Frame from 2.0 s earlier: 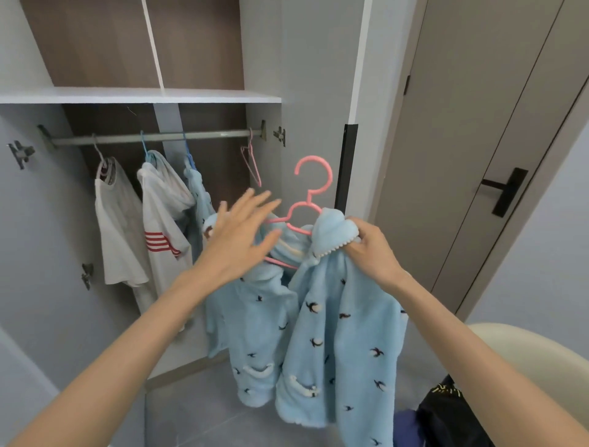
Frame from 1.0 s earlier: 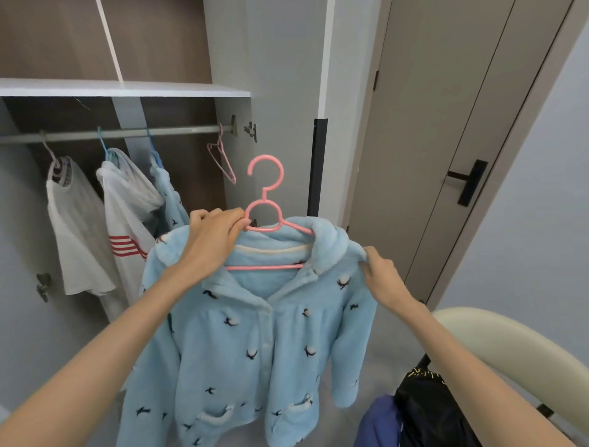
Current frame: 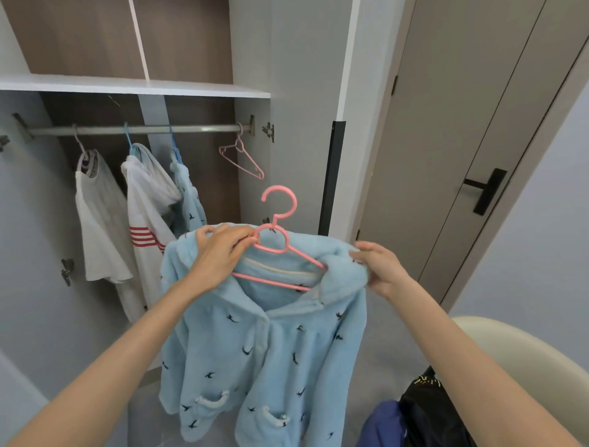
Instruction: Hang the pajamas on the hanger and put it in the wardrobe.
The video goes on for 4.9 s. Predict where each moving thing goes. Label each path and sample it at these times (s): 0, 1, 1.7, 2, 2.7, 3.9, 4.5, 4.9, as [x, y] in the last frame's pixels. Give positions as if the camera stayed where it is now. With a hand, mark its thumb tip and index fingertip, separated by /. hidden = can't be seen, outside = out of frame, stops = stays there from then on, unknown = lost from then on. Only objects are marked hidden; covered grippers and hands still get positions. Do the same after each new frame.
light blue pajama top: [267, 336] [261, 359] [275, 336] [265, 309] [268, 240] [222, 219] [226, 221] [224, 210]
thick pink plastic hanger: [271, 249] [263, 264] [266, 249] [269, 216] [247, 157] [206, 145] stops
left hand: [251, 233]/[259, 242] [242, 243]/[253, 252] [230, 216]/[235, 221] [239, 201]/[242, 208] [222, 176]/[222, 168] [188, 168]/[188, 170] [204, 158]/[203, 157] [218, 164]/[213, 161]
right hand: [347, 257]/[351, 248] [279, 267]/[285, 286] [279, 249]/[290, 264] [281, 213]/[287, 228] [252, 163]/[248, 163] [203, 147]/[204, 152] [223, 167]/[220, 173] [225, 153]/[217, 162]

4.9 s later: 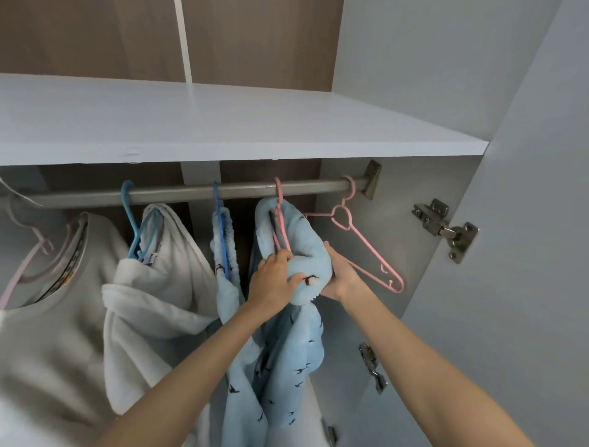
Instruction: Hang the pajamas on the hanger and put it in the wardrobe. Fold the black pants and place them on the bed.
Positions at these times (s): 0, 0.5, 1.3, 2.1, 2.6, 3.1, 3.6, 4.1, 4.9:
light blue pajama top: [293, 318] [293, 335] [300, 343] hidden hidden hidden hidden hidden hidden
left hand: [302, 271]/[291, 258] [287, 276]/[278, 271] [277, 271]/[274, 252] outside/[216, 434] outside unknown
right hand: [315, 242]/[296, 251] [296, 267]/[296, 273] [318, 259]/[309, 245] outside/[300, 435] outside unknown

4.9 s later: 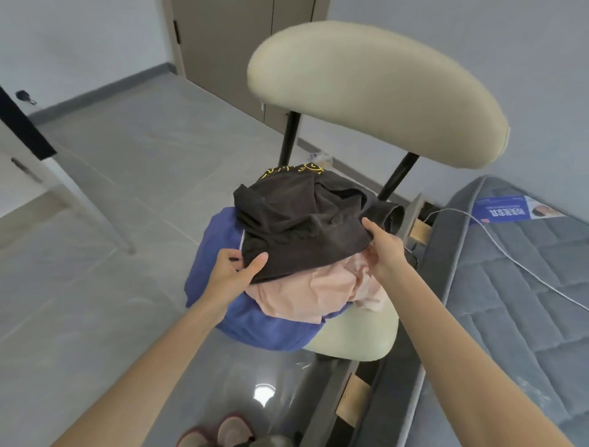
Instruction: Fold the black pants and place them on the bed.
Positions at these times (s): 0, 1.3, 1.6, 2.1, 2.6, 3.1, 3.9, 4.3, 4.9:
black pants with yellow print: [308, 221] hidden hidden outside outside outside outside outside outside

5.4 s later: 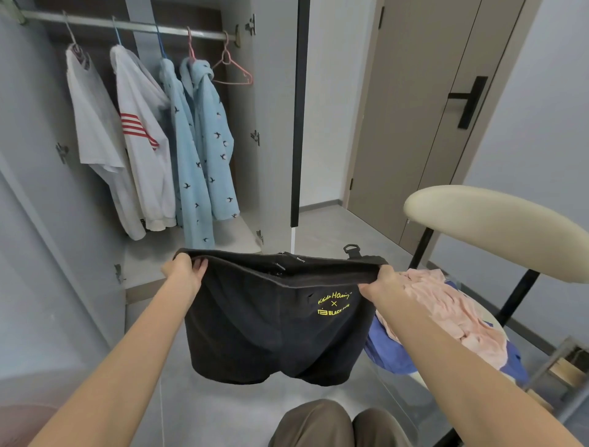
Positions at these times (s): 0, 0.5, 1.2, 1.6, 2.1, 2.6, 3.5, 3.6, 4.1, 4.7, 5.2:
black pants with yellow print: [281, 318] [276, 319] [286, 317] [248, 304] [301, 300] [323, 261] outside outside outside outside outside
left hand: [190, 258]/[182, 250] [230, 225]/[238, 213] [270, 226]/[276, 224] [251, 211]/[252, 204] [234, 222]/[232, 219] [345, 194]/[342, 194] outside outside unknown
right hand: [376, 265]/[386, 274] [342, 232]/[339, 233] [288, 219]/[288, 220] [297, 265]/[310, 257] [319, 208]/[313, 203] [395, 176]/[380, 177] outside outside unknown

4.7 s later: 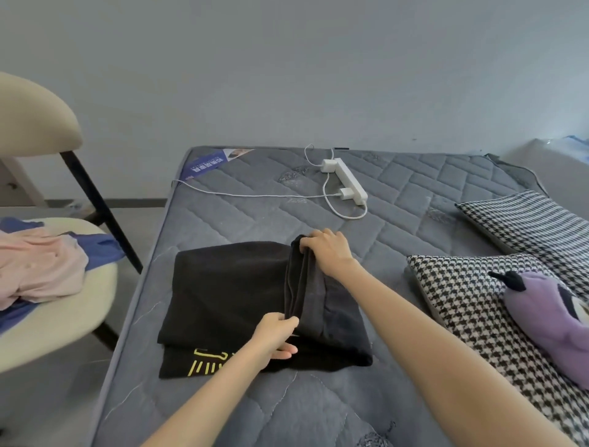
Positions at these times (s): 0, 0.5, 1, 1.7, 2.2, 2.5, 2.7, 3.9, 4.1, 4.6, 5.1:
black pants with yellow print: [262, 304] [259, 304] [258, 304] [231, 304] [207, 302] [203, 308] [203, 306] [202, 303] [204, 307] [209, 307] [212, 310]
left hand: [293, 318]/[285, 315] [303, 324]/[279, 310] [302, 320]/[295, 280] [228, 303]/[234, 280] [185, 295]/[184, 305] [179, 317]/[174, 318] [179, 321]/[161, 312] [246, 330]/[237, 329] [199, 300]/[185, 283] [204, 318]/[185, 292] [205, 319]/[186, 292]
right hand: [317, 246]/[301, 244] [309, 277]/[313, 256] [334, 282]/[350, 269] [273, 262]/[275, 255] [250, 269]/[256, 252] [238, 284]/[247, 262] [241, 273]/[247, 256] [252, 250]/[249, 237] [213, 256]/[204, 241] [219, 259]/[229, 247] [229, 254]/[244, 247]

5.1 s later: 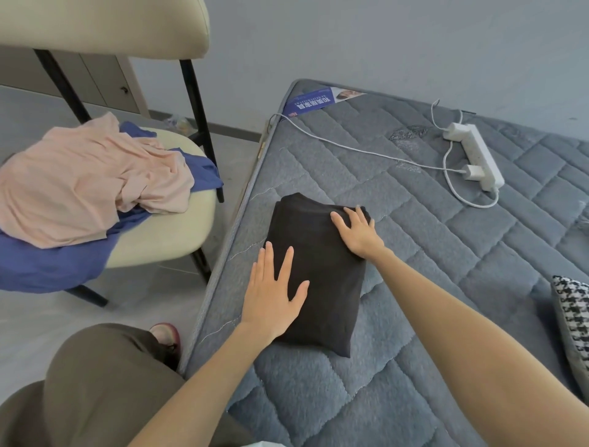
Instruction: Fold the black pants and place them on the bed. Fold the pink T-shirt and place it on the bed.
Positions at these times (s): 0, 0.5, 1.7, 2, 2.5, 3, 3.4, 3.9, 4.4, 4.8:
black pants with yellow print: [318, 274] [312, 272] [333, 242] [371, 234] [375, 233] [369, 235] [371, 232] [382, 229] stops
left hand: [306, 279]/[288, 244] [296, 267]/[290, 239] [314, 243]/[322, 252] [376, 260]/[363, 252] [339, 201]/[313, 200] [310, 210]/[306, 213] [313, 216]/[311, 217] [264, 197]/[267, 188] [68, 221]/[77, 203] outside
right hand: [333, 214]/[344, 209] [312, 266]/[314, 240] [350, 224]/[363, 201] [403, 206]/[413, 179] [379, 230]/[382, 210] [389, 235]/[405, 217] [393, 238]/[416, 222] [335, 203]/[336, 187] [173, 203]/[170, 184] [98, 215]/[102, 191]

